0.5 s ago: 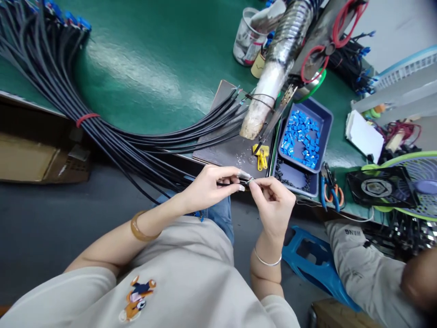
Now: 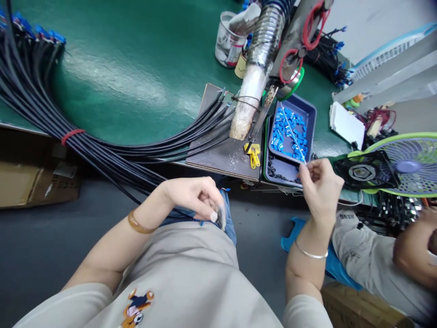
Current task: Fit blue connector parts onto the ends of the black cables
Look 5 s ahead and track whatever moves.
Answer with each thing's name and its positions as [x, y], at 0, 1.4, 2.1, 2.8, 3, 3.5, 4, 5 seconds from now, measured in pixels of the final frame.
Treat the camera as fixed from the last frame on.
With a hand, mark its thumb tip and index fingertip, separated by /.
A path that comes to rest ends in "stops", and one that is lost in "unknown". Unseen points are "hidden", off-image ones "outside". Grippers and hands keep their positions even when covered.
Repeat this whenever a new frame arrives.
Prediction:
black cable: [203, 200] [223, 169] [227, 165] [228, 161] [226, 158] stops
blue connector: hidden [291, 146] [249, 163] [247, 159] stops
thin solder wire: [292, 133] [289, 128] [253, 169] [250, 166] [250, 163] stops
left hand: [221, 220]/[222, 229] [243, 170]/[236, 174] [245, 167]/[239, 171] [245, 164]/[240, 168] [245, 161]/[242, 164] stops
right hand: [299, 166]/[302, 170] [291, 146]/[293, 147] [255, 172]/[256, 173] [251, 169]/[253, 173] [251, 166]/[253, 169] [250, 164]/[252, 168] stops

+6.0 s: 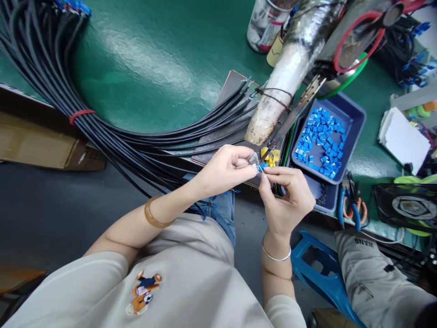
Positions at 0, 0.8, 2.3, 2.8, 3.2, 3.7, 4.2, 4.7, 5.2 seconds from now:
black cable: [240, 165] [240, 165] [234, 192] [234, 193] [234, 194] [232, 187] [234, 184] [236, 170] [236, 168]
blue connector: [263, 167] [263, 167] [256, 200] [255, 197] [255, 202] [259, 194] [261, 185] [259, 169] [263, 165]
left hand: [254, 171]/[248, 175] [251, 171]/[248, 173] [249, 202]/[243, 204] [247, 202]/[241, 202] [247, 203]/[246, 199] [253, 191]/[253, 195] [254, 187]/[250, 186] [256, 175]/[250, 172] [254, 169]/[253, 167]
right hand: [262, 175]/[264, 180] [262, 174]/[262, 178] [260, 191]/[262, 194] [262, 195]/[256, 188] [257, 196]/[257, 200] [266, 190]/[267, 193] [290, 193]/[293, 187] [260, 184]/[260, 186] [261, 180]/[264, 181]

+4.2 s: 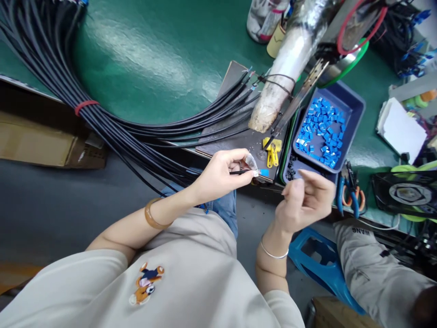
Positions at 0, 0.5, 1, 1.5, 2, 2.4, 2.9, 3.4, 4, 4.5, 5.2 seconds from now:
black cable: [238, 172] [239, 159] [240, 157] [239, 155] [240, 155] [240, 160] [238, 162] [238, 162] [241, 155] stops
blue connector: [264, 172] [262, 156] [267, 150] [269, 148] [269, 146] [267, 152] [266, 162] [263, 159] [268, 149] [266, 153] [265, 153]
thin solder wire: hidden [264, 166] [264, 160] [266, 159] [264, 157] hidden hidden hidden [263, 157] hidden hidden
left hand: [257, 174]/[253, 174] [259, 162]/[253, 160] [257, 157]/[256, 155] [257, 156]/[257, 154] [258, 156]/[258, 155] [256, 162]/[255, 162] [258, 166]/[253, 164] [257, 162]/[254, 163] [257, 156]/[255, 154] [257, 159]/[254, 154] [257, 157]/[253, 157]
right hand: [292, 178]/[296, 172] [262, 172]/[263, 173] [263, 168]/[267, 169] [264, 166]/[268, 167] [265, 163]/[267, 164] [266, 165]/[269, 163] [262, 171]/[264, 172] [264, 168]/[266, 166] [265, 162]/[265, 162] stops

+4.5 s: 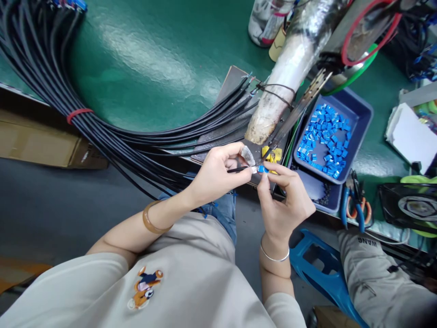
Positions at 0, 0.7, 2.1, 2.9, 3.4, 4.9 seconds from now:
black cable: hidden hidden [231, 146] [214, 187] [233, 182] [235, 182]
blue connector: [263, 169] [262, 169] hidden [234, 204] stops
small black connector sleeve: hidden hidden hidden [298, 177] [275, 185] [257, 187]
left hand: [255, 171]/[252, 165] [255, 169]/[250, 169] [230, 160]/[239, 156] [237, 186]/[232, 186] [258, 189]/[251, 191] [250, 189]/[244, 193]

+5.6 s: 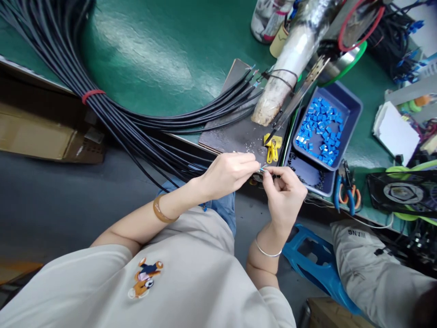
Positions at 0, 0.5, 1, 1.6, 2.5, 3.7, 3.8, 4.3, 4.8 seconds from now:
black cable: [257, 170] [257, 172] [241, 168] [241, 162] [241, 161] [237, 168] [237, 167] [249, 179] [242, 159]
small black connector sleeve: [264, 170] [262, 172] [261, 169] [262, 166] [263, 164] [256, 168] [258, 169] [257, 179] hidden
left hand: [256, 168]/[254, 173] [254, 170]/[259, 170] [255, 169]/[259, 169] [263, 171]/[252, 173] [261, 167]/[253, 170] [249, 174]/[250, 172] [248, 174]/[250, 169] [246, 184]/[251, 181] [262, 172]/[259, 173]
right hand: [266, 171]/[263, 173] [263, 169]/[262, 170] [262, 170]/[261, 172] [266, 171]/[265, 161] [266, 164]/[261, 167] [260, 166]/[259, 169] [264, 166]/[264, 166] [264, 180]/[265, 177] [323, 151]/[326, 156]

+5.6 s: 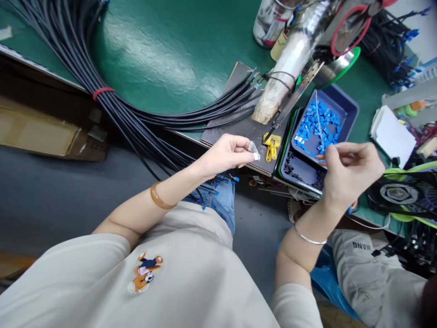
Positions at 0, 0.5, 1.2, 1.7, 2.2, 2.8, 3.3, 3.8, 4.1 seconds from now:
black cable: [241, 151] [242, 151] [244, 143] [244, 140] [244, 140] [244, 140] [244, 140] [245, 141] [243, 145]
blue connector: [322, 159] [266, 155] [262, 145] [263, 142] [263, 143] [264, 144] [262, 144] [264, 145] [265, 149]
thin solder wire: [319, 119] hidden hidden hidden hidden hidden hidden hidden [270, 146]
left hand: [261, 160]/[254, 161] [262, 159]/[257, 160] [265, 150]/[257, 153] [262, 145]/[259, 149] [260, 146]/[257, 151] [259, 147]/[255, 149] [260, 148]/[256, 149] [259, 149]/[255, 150] [255, 153]/[250, 156]
right hand: [326, 149]/[332, 154] [268, 161]/[268, 160] [262, 154]/[261, 156] [263, 150]/[263, 151] [262, 151]/[262, 154] [261, 152]/[262, 155] [264, 152]/[264, 155] [263, 154]/[264, 158] [268, 154]/[267, 154]

